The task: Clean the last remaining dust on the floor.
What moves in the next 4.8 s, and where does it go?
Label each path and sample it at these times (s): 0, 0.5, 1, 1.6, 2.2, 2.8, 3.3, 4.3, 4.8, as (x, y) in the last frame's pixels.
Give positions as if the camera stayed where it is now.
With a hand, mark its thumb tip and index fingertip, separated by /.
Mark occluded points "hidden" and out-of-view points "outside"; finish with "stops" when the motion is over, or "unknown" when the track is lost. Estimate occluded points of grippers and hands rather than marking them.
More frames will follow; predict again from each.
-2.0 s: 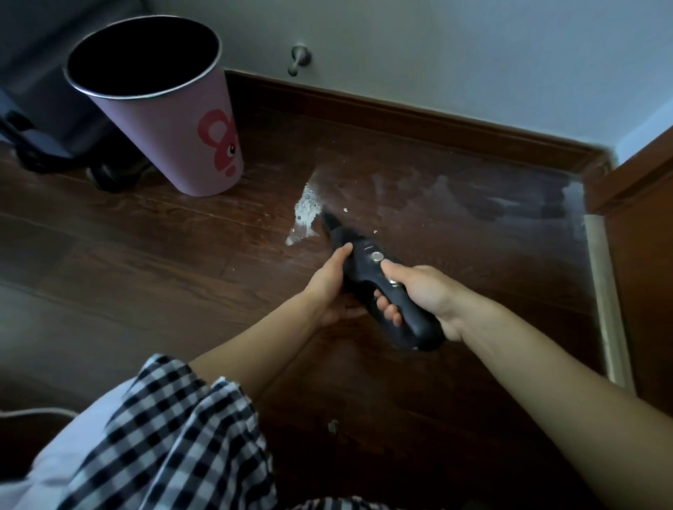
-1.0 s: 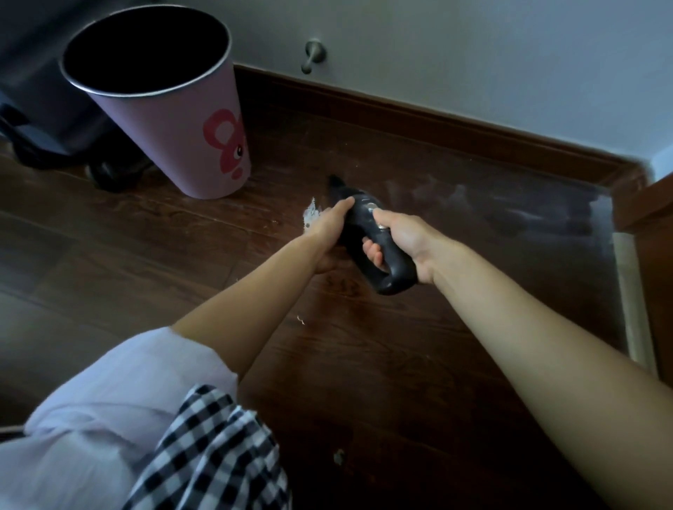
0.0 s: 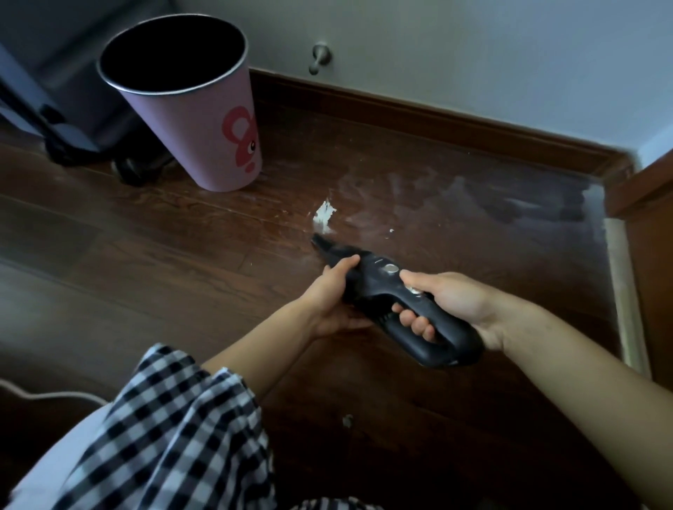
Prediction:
black handheld vacuum body: (412, 309) (397, 273) (398, 281) (389, 279) (399, 291) (455, 325) (406, 291) (501, 388) (433, 339)
black vacuum dust cup with nozzle: (335, 256) (340, 223) (331, 229) (337, 226) (335, 240) (405, 254) (355, 236) (387, 328) (357, 279)
left hand: (362, 258)/(357, 269) (358, 225)/(363, 241) (349, 233)/(350, 244) (352, 230)/(362, 248) (356, 248)/(369, 265) (414, 267)/(424, 284) (364, 247)/(375, 258) (420, 337)/(437, 349) (380, 285)/(393, 301)
right hand: (394, 272)/(391, 311) (381, 238)/(374, 271) (379, 245)/(371, 278) (376, 245)/(369, 275) (382, 258)/(380, 292) (443, 289)/(429, 323) (398, 257)/(392, 292) (483, 362)/(493, 404) (417, 308)/(421, 347)

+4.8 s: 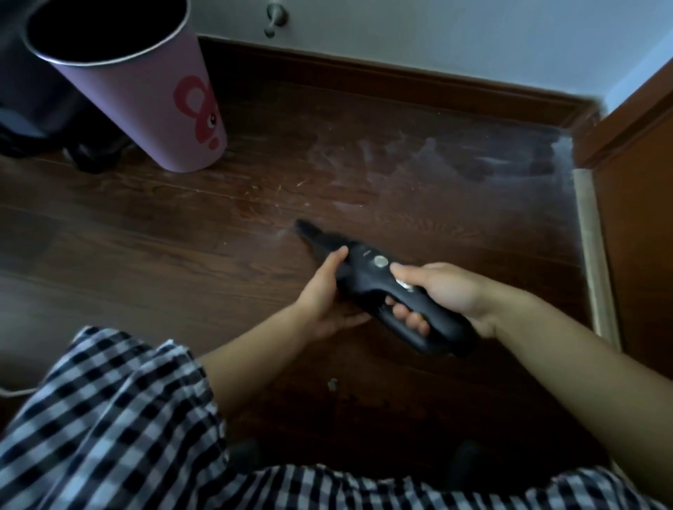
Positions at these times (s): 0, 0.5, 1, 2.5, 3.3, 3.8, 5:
black handheld vacuum body: (404, 297) (361, 249) (310, 241) (335, 242) outside outside outside
black vacuum dust cup with nozzle: (326, 245) (301, 199) (252, 198) (287, 179) outside outside outside
left hand: (351, 249)/(366, 265) (321, 207)/(338, 228) (270, 202)/(295, 221) (300, 193)/(324, 217) outside outside outside
right hand: (385, 267)/(389, 303) (340, 213)/(337, 248) (291, 210)/(291, 240) (309, 198)/(302, 227) outside outside outside

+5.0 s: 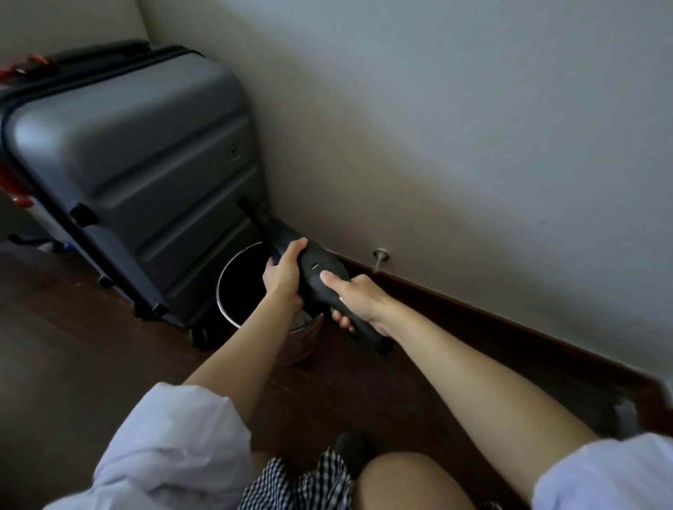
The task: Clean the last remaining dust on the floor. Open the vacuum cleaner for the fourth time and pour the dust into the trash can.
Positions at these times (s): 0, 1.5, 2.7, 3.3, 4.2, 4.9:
black handheld vacuum body: (339, 297) (372, 317) (356, 377) stops
black vacuum dust cup with nozzle: (280, 238) (278, 264) (270, 249) (268, 250) (274, 285) (280, 295)
round vacuum filter: hidden (292, 272) (283, 256) (296, 284) (325, 339) (329, 338)
left hand: (309, 241)/(298, 250) (275, 239)/(292, 250) (261, 235)/(293, 242) (271, 239)/(277, 247) (289, 311)/(262, 280) (298, 318)/(274, 284)
right hand: (321, 270)/(328, 307) (356, 306)/(363, 331) (264, 271)/(269, 262) (285, 294)/(290, 292) (321, 340)/(327, 340) (329, 337)/(332, 334)

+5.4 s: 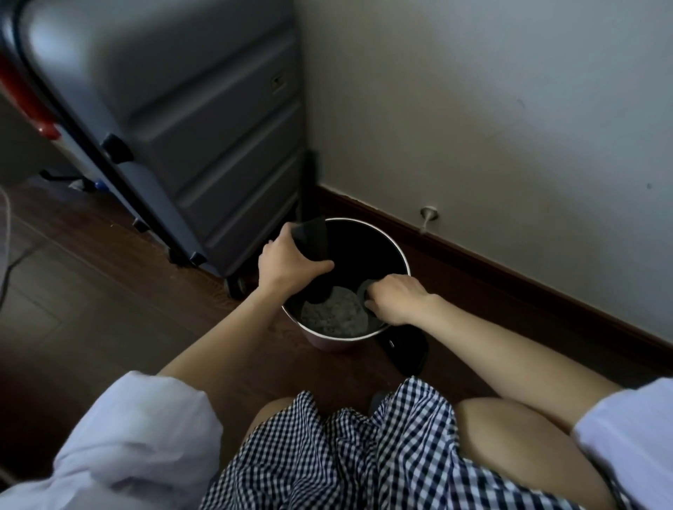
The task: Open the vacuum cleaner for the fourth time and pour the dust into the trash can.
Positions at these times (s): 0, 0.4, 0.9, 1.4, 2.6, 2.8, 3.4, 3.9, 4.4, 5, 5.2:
black handheld vacuum body: (404, 349) (404, 349) (404, 349) (404, 349) (404, 349) (404, 349) (404, 349) (404, 349) (404, 349) (404, 329) (407, 317)
black vacuum dust cup with nozzle: (311, 242) (322, 241) (309, 245) (308, 249) (314, 195) (312, 194) (314, 210) (336, 220) (359, 226) (348, 246) (350, 244)
round vacuum filter: (367, 297) (364, 299) (363, 292) (363, 293) (375, 220) (380, 205) (322, 213) (342, 224) hidden hidden hidden
left hand: (334, 262)/(301, 229) (336, 264)/(307, 225) (328, 265)/(296, 230) (328, 268)/(295, 235) (304, 179)/(331, 187) (303, 178)/(330, 183) (304, 199)/(342, 202) (325, 203)/(364, 219) (357, 202)/(373, 216) (342, 233)/(366, 244) (344, 229)/(369, 241)
right hand: (363, 299)/(378, 305) (360, 303)/(379, 313) (359, 298)/(371, 303) (358, 299)/(373, 305) (376, 210)/(379, 230) (373, 204)/(383, 223) (306, 220)/(315, 215) (340, 232)/(331, 207) (439, 287)/(430, 256) (381, 350)/(391, 345) (390, 331)/(394, 328)

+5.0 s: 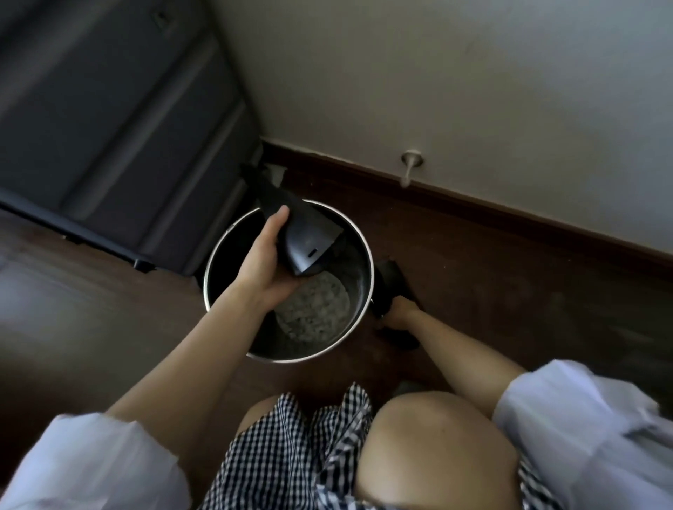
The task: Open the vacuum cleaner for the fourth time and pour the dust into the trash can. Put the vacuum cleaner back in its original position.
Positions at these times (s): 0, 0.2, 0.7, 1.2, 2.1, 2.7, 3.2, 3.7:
black handheld vacuum body: (395, 302) (395, 290) (410, 273) (338, 355) (357, 188) hidden hidden hidden
black vacuum dust cup with nozzle: (300, 228) (301, 226) (259, 204) (240, 199) (265, 82) hidden hidden hidden
left hand: (291, 213)/(322, 222) (291, 208)/(323, 219) (247, 173)/(280, 185) (235, 166)/(278, 181) (320, 102)/(340, 147) unknown
right hand: (374, 327)/(386, 317) (380, 305)/(385, 300) (381, 279)/(408, 291) (293, 325)/(339, 349) (355, 129)/(332, 206) unknown

